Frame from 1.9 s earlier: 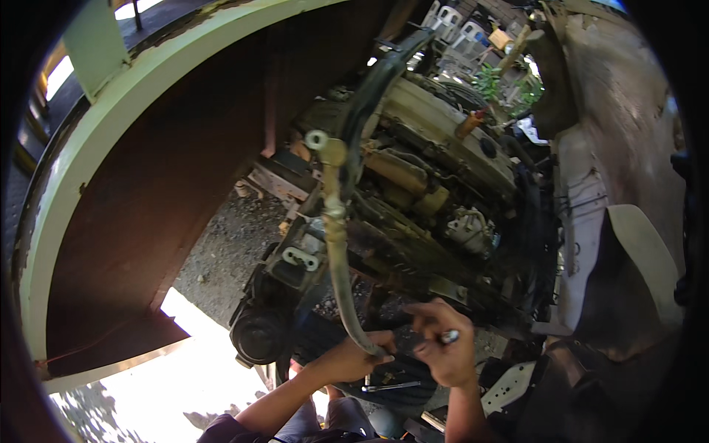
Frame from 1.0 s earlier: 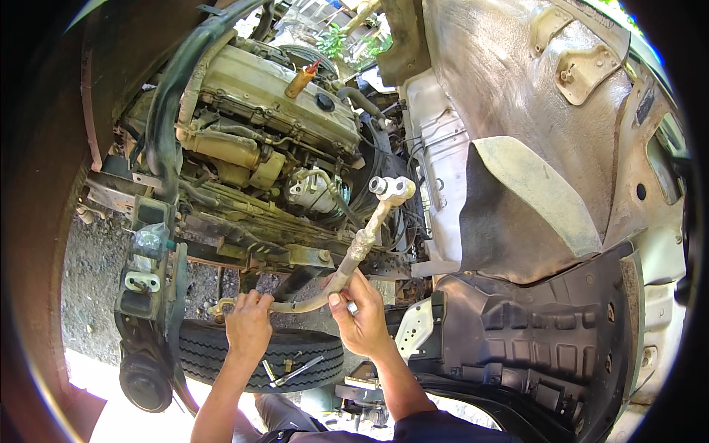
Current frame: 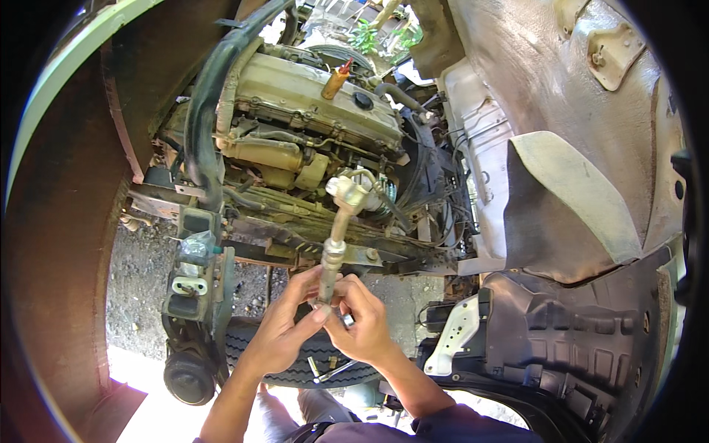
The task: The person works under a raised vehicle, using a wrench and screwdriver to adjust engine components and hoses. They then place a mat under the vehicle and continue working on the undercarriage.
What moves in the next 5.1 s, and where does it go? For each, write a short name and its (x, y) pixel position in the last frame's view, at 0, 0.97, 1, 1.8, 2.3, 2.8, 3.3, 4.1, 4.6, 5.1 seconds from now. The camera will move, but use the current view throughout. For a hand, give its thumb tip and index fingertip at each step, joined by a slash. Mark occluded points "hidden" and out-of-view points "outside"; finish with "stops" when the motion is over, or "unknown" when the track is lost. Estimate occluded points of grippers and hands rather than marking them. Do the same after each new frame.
grey rubber hose with metal end fittings: (325, 297) (227, 296) (227, 296) (258, 313) (259, 321) (259, 320) (228, 309) (243, 315) stops
amber oil bottle with red nozzle: (336, 82) (340, 79) (340, 79) (266, 129) (256, 117) (251, 119) (328, 168) (404, 313) (393, 314) (388, 315)
small silver wrench: (348, 319) (341, 125) (339, 126) (310, 127) (295, 115) (291, 118) (382, 151) (421, 320) (409, 322) (403, 323)
left hand: (330, 310)/(325, 272) (199, 247)/(215, 248) (199, 246)/(217, 248) (217, 242)/(242, 256) (215, 242)/(243, 256) (215, 243)/(244, 254) (154, 235)/(177, 242) (144, 240)/(164, 244) (149, 244)/(168, 245) (149, 245)/(169, 244)
right hand: (317, 306)/(325, 290) (322, 83)/(360, 82) (321, 83)/(358, 81) (300, 130)/(284, 101) (298, 117)/(272, 92) (299, 116)/(265, 93) (345, 171)/(343, 134) (413, 322)/(416, 304) (401, 325)/(402, 304) (397, 324)/(398, 304)

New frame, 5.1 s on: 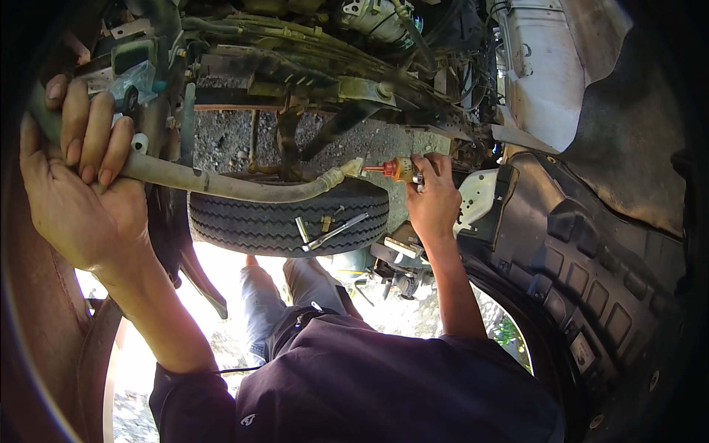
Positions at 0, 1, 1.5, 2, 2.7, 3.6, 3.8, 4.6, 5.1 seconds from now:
grey rubber hose with metal end fittings: (188, 178) (148, 168) (155, 161) (242, 148) (382, 87) (398, 77) (392, 89) (414, 36) (397, 37)
amber oil bottle with red nozzle: (403, 169) outside outside hidden hidden hidden hidden hidden hidden
small silver wrench: (419, 183) outside outside (437, 163) (415, 134) (418, 103) (419, 105) (418, 95) (410, 89)
left hand: (36, 121)/(60, 100) (60, 145)/(96, 126) (68, 135)/(101, 123) (93, 116)/(137, 95) (374, 47)/(382, 48) (412, 63)/(405, 70) (400, 76)/(396, 78) (437, 36)/(426, 39) (420, 34)/(412, 37)
right hand: (410, 183)/(415, 158) outside outside (428, 144)/(414, 153) (453, 100)/(444, 103) (438, 74)/(436, 76) (436, 75)/(434, 77) (431, 65)/(428, 65) (426, 71)/(423, 68)

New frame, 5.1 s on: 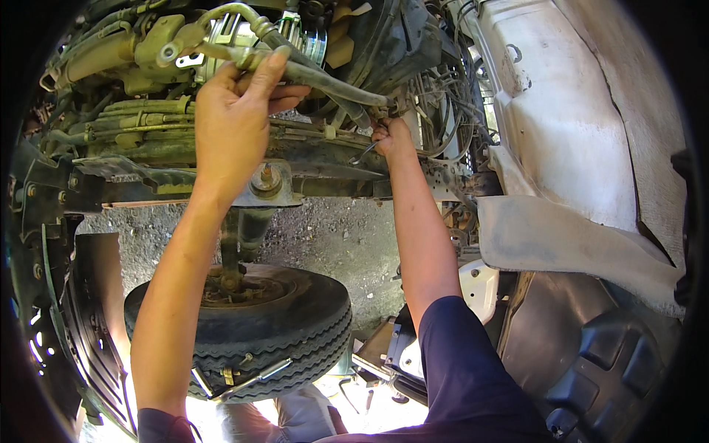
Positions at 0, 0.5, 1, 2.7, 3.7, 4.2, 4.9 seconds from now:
left hand: (282, 52)/(286, 65) (286, 52)/(287, 66) (293, 35)/(292, 51) (325, 115)/(266, 70) (329, 113)/(269, 69) stops
right hand: (385, 119)/(381, 116) (385, 120)/(385, 114) (387, 116)/(378, 110) (388, 142)/(399, 141) (377, 120)/(394, 115) (375, 120)/(391, 111) (379, 124)/(392, 122)

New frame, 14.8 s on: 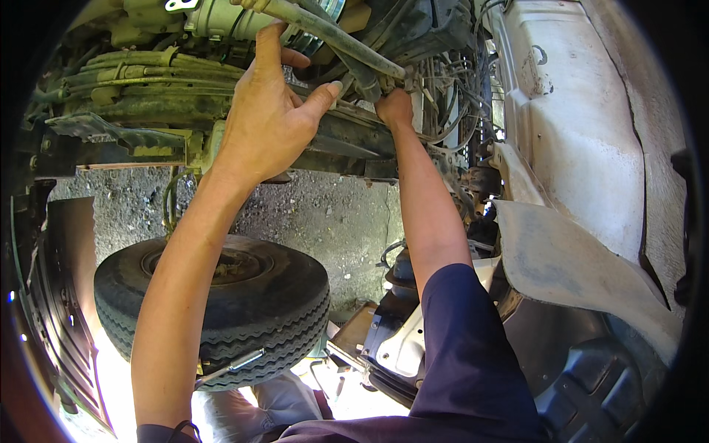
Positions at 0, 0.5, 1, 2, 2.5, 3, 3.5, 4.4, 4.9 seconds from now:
right hand: (371, 96)/(388, 99) (371, 96)/(388, 98) (371, 100)/(391, 100) (398, 111)/(399, 101) (384, 106)/(390, 107) (389, 108)/(394, 107) (392, 106)/(403, 108) (387, 104)/(399, 108) (386, 102)/(388, 103)

